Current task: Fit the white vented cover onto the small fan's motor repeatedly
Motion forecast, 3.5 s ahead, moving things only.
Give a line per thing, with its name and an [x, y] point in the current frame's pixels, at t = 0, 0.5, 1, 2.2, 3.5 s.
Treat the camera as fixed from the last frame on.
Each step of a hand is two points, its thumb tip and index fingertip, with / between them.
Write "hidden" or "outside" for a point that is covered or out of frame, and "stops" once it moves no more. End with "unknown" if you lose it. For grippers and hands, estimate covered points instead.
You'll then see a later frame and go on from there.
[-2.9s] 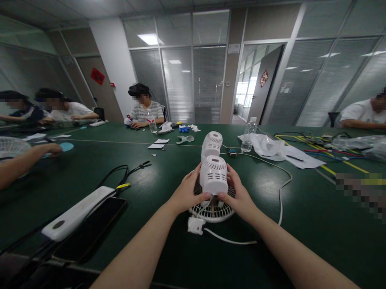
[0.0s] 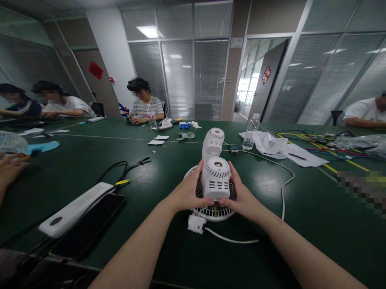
left hand: [213, 204]/[202, 159] [211, 202]/[203, 160] [211, 202]/[201, 160] [211, 201]/[201, 159] [187, 168]/[187, 164]

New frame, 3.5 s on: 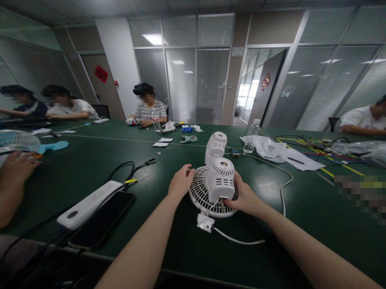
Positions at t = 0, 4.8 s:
white vented motor cover: [221, 179] [270, 161]
small white fan with motor and cord: [213, 199] [246, 198]
left hand: [193, 169]/[192, 165] [209, 183]/[210, 172]
right hand: [225, 200]/[229, 166] [257, 205]/[253, 185]

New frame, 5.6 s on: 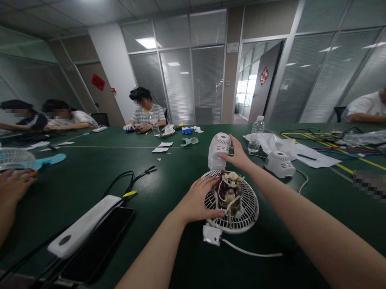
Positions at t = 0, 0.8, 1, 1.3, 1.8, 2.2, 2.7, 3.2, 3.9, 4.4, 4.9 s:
white vented motor cover: [220, 147] [247, 146] [253, 157] [244, 169] [239, 177] [236, 178] [233, 179] [234, 177] [236, 181] stops
small white fan with motor and cord: [230, 199] [229, 199] [229, 199] [231, 200] [232, 204] [232, 206] [232, 207] stops
left hand: [225, 217]/[220, 180] [226, 217]/[220, 179] [226, 217]/[220, 179] [227, 216]/[220, 180] [227, 216]/[221, 181] [228, 216]/[221, 179] [227, 216]/[224, 179] [227, 215]/[221, 181] [226, 215]/[215, 172] stops
right hand: [221, 155]/[228, 135] [253, 150]/[260, 139] [261, 165]/[268, 148] [254, 176]/[262, 153] [248, 181]/[250, 160] [239, 187]/[246, 162] [235, 192]/[243, 162] [234, 193]/[244, 162] [235, 194]/[242, 162] stops

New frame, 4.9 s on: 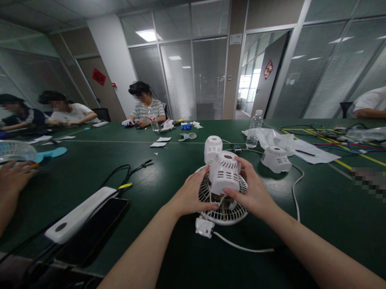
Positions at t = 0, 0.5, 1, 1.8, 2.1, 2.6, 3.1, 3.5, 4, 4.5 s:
left hand: [216, 208]/[208, 165] [217, 208]/[208, 165] [217, 208]/[209, 163] [216, 208]/[209, 164] [216, 208]/[208, 163] [217, 202]/[206, 162] [216, 199]/[206, 162] [217, 202]/[208, 163] [218, 209]/[207, 163] [218, 208]/[209, 161]
right hand: [225, 188]/[235, 157] [225, 192]/[230, 161] [224, 193]/[231, 162] [227, 193]/[231, 166] [226, 194]/[230, 166] [224, 194]/[228, 162] [224, 194]/[230, 162] [225, 195]/[230, 163] [226, 196]/[230, 162] [228, 191]/[234, 158]

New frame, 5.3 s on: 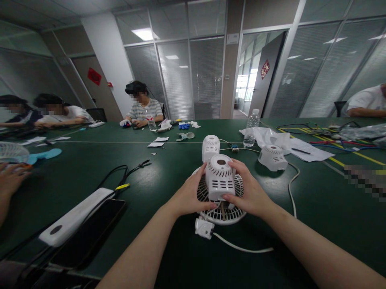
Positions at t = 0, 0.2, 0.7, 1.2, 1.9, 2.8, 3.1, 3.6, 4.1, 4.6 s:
right hand: [223, 195]/[227, 163] [223, 195]/[228, 163] [225, 191]/[231, 160] [225, 193]/[231, 161] [225, 193]/[230, 159] [226, 199]/[229, 167] [226, 199]/[230, 167] [230, 194]/[233, 160] [229, 192]/[230, 160] [231, 186]/[230, 161]

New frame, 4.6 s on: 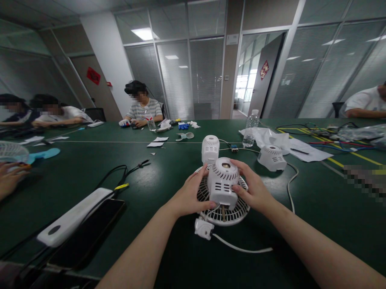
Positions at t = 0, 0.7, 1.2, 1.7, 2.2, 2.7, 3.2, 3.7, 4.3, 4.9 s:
white vented motor cover: [223, 181] [223, 180] [222, 181] [223, 181] [223, 183] [223, 183] [225, 183] [231, 181] [232, 177] [229, 177]
right hand: [231, 186]/[230, 161] [227, 198]/[230, 159] [227, 198]/[229, 159] [236, 198]/[233, 156] [245, 181]/[240, 153] [236, 169]/[231, 163] [235, 176]/[229, 171] [250, 161]/[244, 161] [231, 179]/[232, 158] [227, 182]/[228, 155]

